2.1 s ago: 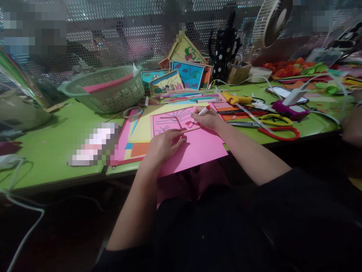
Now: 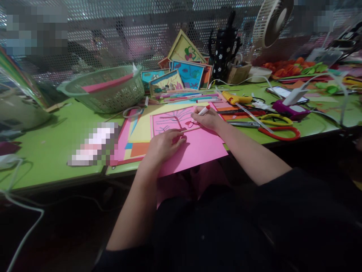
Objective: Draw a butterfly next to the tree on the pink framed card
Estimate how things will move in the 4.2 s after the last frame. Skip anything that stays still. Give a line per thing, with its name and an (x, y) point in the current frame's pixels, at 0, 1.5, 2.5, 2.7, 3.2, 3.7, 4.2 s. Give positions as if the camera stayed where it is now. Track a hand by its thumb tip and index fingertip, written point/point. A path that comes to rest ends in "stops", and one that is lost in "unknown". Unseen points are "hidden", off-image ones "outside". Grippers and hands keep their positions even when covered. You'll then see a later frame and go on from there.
white marker with red end: (204, 111) (205, 110) (205, 110) (206, 109) (207, 108) (207, 106) (211, 103)
right hand: (191, 115)/(194, 119) (191, 114)/(195, 117) (190, 115)/(194, 118) (191, 114)/(195, 116) (193, 113)/(197, 116) (190, 104)/(198, 110) (194, 95)/(203, 104)

